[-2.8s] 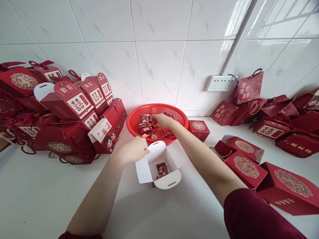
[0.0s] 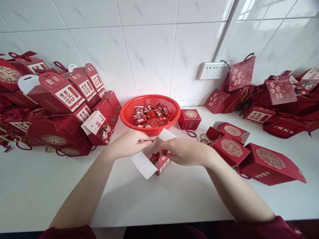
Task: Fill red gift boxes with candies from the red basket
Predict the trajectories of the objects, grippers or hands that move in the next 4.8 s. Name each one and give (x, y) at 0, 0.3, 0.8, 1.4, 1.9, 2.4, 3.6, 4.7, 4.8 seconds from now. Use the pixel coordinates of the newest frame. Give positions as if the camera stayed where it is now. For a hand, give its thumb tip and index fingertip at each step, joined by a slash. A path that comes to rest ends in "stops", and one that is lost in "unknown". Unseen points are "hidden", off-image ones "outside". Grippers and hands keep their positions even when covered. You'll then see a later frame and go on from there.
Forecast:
red gift box with white double-happiness label: (157, 158) (159, 158) (158, 161) (164, 162) (162, 154) (161, 155) (158, 157) stops
left hand: (153, 141)/(148, 151) (149, 149)/(159, 145) (146, 169)/(157, 155) (150, 176)/(154, 170) (149, 154)/(141, 138) (148, 155)/(148, 140) (148, 147)/(151, 139) (152, 161)/(157, 152) (149, 157)/(157, 153)
right hand: (172, 150)/(163, 155) (170, 148)/(162, 147) (169, 160)/(164, 154) (181, 160)/(175, 158) (177, 152)/(180, 131) (175, 153)/(175, 134) (171, 159)/(163, 147) (168, 158)/(166, 145) (167, 155)/(166, 141)

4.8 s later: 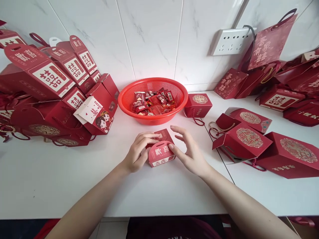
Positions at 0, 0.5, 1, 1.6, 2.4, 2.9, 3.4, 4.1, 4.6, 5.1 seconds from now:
red gift box with white double-happiness label: (160, 149) (156, 148) (155, 145) outside (34, 99) (31, 99) (26, 99) stops
red gift box with gold emblem and cord handle: (246, 141) (246, 141) (246, 141) (246, 141) (246, 141) (246, 141) (221, 125) (172, 153) (170, 153) (165, 147)
left hand: (150, 148)/(160, 143) (157, 160)/(163, 142) (156, 162)/(160, 142) outside (18, 95)/outside unknown
right hand: (171, 146)/(170, 130) (169, 146)/(159, 137) (164, 149)/(157, 135) (169, 157)/(162, 145) (167, 157)/(158, 150) (167, 154)/(160, 148) (216, 124)/(203, 119) (185, 129)/(181, 122) (178, 129)/(171, 132) (178, 130)/(172, 133)

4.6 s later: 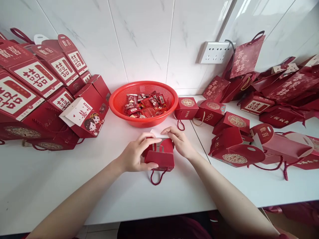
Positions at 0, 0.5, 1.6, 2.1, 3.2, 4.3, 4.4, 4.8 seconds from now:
red gift box with gold emblem and cord handle: (160, 155) (155, 150) (159, 145) (157, 145) (153, 144) (153, 146) (154, 146) (157, 144)
red and gold candy packet: hidden hidden hidden hidden hidden (145, 108) (147, 107) (161, 103)
left hand: (158, 166)/(160, 140) (149, 159)/(145, 141) (146, 147)/(152, 139) (145, 146)/(148, 145) (143, 153)/(146, 141) (147, 168)/(153, 157) (150, 172)/(153, 157) (145, 182)/(156, 155)
right hand: (168, 132)/(162, 135) (168, 133)/(162, 136) (173, 149)/(167, 148) (176, 146)/(163, 146) (156, 138)/(152, 141) (149, 113)/(148, 110) (150, 110)/(150, 107) (164, 105)/(159, 96)

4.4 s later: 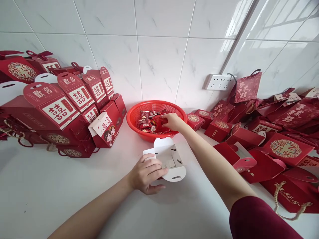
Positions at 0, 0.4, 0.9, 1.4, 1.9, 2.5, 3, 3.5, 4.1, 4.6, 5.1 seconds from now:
red and gold candy packet: (159, 123) (176, 121) (172, 118) (167, 138) (166, 143) (170, 160) stops
dark red candy packet with white label: hidden hidden hidden hidden hidden hidden hidden hidden (168, 114) (181, 130) (170, 143)
left hand: (165, 186)/(169, 171) (163, 195)/(171, 169) (163, 111)/(178, 117) (172, 134)/(173, 128) (175, 144)/(177, 139) (159, 126)/(159, 124) (151, 135)/(149, 136) (151, 135)/(146, 138) (150, 135)/(145, 138) (161, 130)/(163, 123) (169, 144)/(165, 146)
right hand: (164, 126)/(164, 124) (182, 125)/(177, 117) (181, 126)/(173, 118) (177, 126)/(183, 136) (175, 146)/(180, 147) (174, 143)/(172, 146) (173, 126)/(172, 127) unknown

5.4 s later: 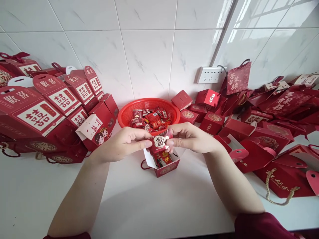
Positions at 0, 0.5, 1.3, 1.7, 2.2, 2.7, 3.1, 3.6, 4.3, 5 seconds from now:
dark red candy packet with white label: (160, 141) (159, 138) (163, 146) (156, 160) (156, 160) (156, 160) (156, 160) (156, 160) (156, 160) hidden
small orange-red wrapped candy: hidden hidden hidden hidden hidden hidden (166, 126) (165, 143) (164, 157) hidden
left hand: (153, 143)/(156, 146) (150, 135)/(152, 140) (147, 147)/(153, 151) (142, 147)/(149, 151) (138, 142)/(143, 141) (135, 137)/(142, 134) (138, 136)/(143, 135) (142, 144)/(144, 146) (148, 153)/(154, 140) (153, 173)/(161, 168)
right hand: (168, 145)/(167, 148) (167, 140)/(165, 144) (170, 139)/(166, 142) (174, 121)/(169, 123) (160, 124)/(161, 122) (160, 122)/(161, 119) (165, 130)/(164, 128) (169, 144)/(163, 145) (180, 144)/(176, 134) (170, 171)/(165, 157)

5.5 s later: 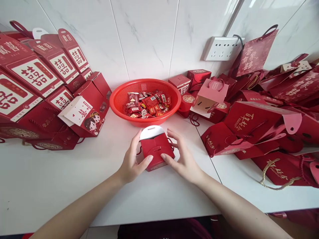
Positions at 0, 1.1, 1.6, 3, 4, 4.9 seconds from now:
red gift box with gold emblem and cord handle: (156, 150) (151, 152) (37, 178) hidden hidden hidden
red double-happiness gift box with cord handle: (210, 97) (210, 97) (210, 97) (210, 97) (227, 82) (163, 120)
left hand: (151, 156)/(143, 131) (150, 168)/(153, 148) (41, 177)/(13, 169) unknown
right hand: (164, 155)/(167, 133) (167, 159)/(160, 149) (166, 165)/(158, 160) (164, 164)/(157, 163) (193, 105)/(189, 103) (178, 140)/(172, 138)

